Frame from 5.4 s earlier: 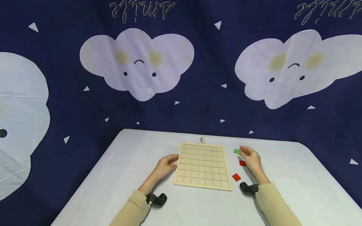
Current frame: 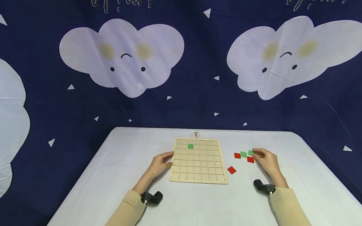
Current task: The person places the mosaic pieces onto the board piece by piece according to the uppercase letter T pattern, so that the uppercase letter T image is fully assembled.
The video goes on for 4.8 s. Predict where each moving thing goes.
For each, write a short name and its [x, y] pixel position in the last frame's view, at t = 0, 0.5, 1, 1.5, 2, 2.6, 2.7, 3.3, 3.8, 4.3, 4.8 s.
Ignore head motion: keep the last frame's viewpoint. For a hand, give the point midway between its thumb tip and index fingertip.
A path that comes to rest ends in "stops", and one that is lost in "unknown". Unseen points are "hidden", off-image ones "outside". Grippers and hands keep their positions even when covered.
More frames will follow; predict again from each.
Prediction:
green square mosaic tile: [251, 153] [249, 139] [218, 134] [197, 138] [196, 145] stops
right hand: [255, 152] [252, 140] [222, 133] [200, 137] [198, 144] [197, 144] [199, 138] [239, 138] [246, 149] [245, 152] [247, 148]

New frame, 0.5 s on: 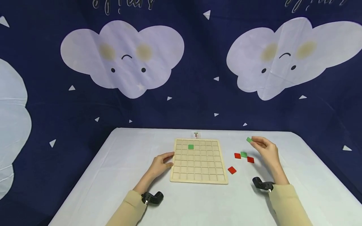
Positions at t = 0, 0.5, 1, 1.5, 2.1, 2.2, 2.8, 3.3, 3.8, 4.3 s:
green square mosaic tile: [249, 139] [219, 134] [198, 138] [196, 146] stops
right hand: [252, 140] [222, 133] [201, 137] [198, 144] [197, 144] [199, 139] [239, 138] [246, 149] [245, 152] [247, 149]

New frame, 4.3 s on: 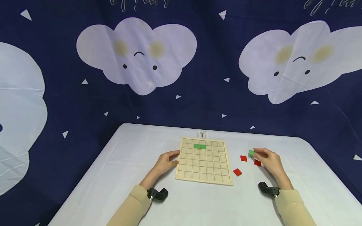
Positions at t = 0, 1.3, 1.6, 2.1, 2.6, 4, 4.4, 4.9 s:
green square mosaic tile: [252, 153] [210, 140] [209, 145] [209, 147] stops
right hand: [255, 151] [212, 140] [211, 144] [210, 146] [214, 139] [264, 156] [259, 162] [259, 163]

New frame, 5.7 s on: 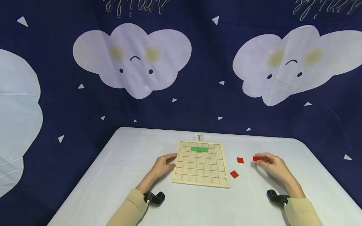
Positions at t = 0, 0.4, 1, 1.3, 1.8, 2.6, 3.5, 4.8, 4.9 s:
red square mosaic tile: [256, 159] [238, 149] [212, 146] [205, 146] [201, 149] [200, 154] stops
right hand: [256, 159] [239, 149] [213, 146] [205, 146] [202, 149] [200, 154] [206, 144] [219, 140] [226, 140]

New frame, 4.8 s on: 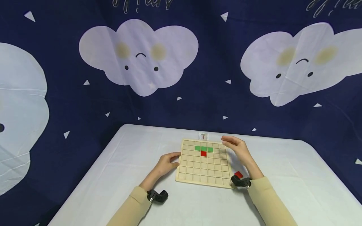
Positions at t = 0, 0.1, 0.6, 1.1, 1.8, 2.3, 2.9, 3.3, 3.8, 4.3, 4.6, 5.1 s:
red square mosaic tile: [245, 161] [245, 161] [245, 161] [245, 160] [242, 148] [214, 147] [205, 155] [204, 159] stops
right hand: [224, 140] [232, 140] [249, 153] [247, 159] [243, 147] [216, 147] [207, 155] [205, 159] [205, 160] [216, 144] [232, 150] [244, 170]

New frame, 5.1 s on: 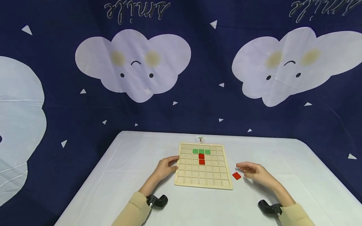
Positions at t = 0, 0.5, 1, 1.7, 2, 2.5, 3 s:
red square mosaic tile: [236, 176] [236, 175] [236, 175] [231, 154] [215, 150] [203, 158] [203, 165]
right hand: [241, 170] [238, 175] [236, 175] [232, 154] [217, 150] [203, 156] [202, 164]

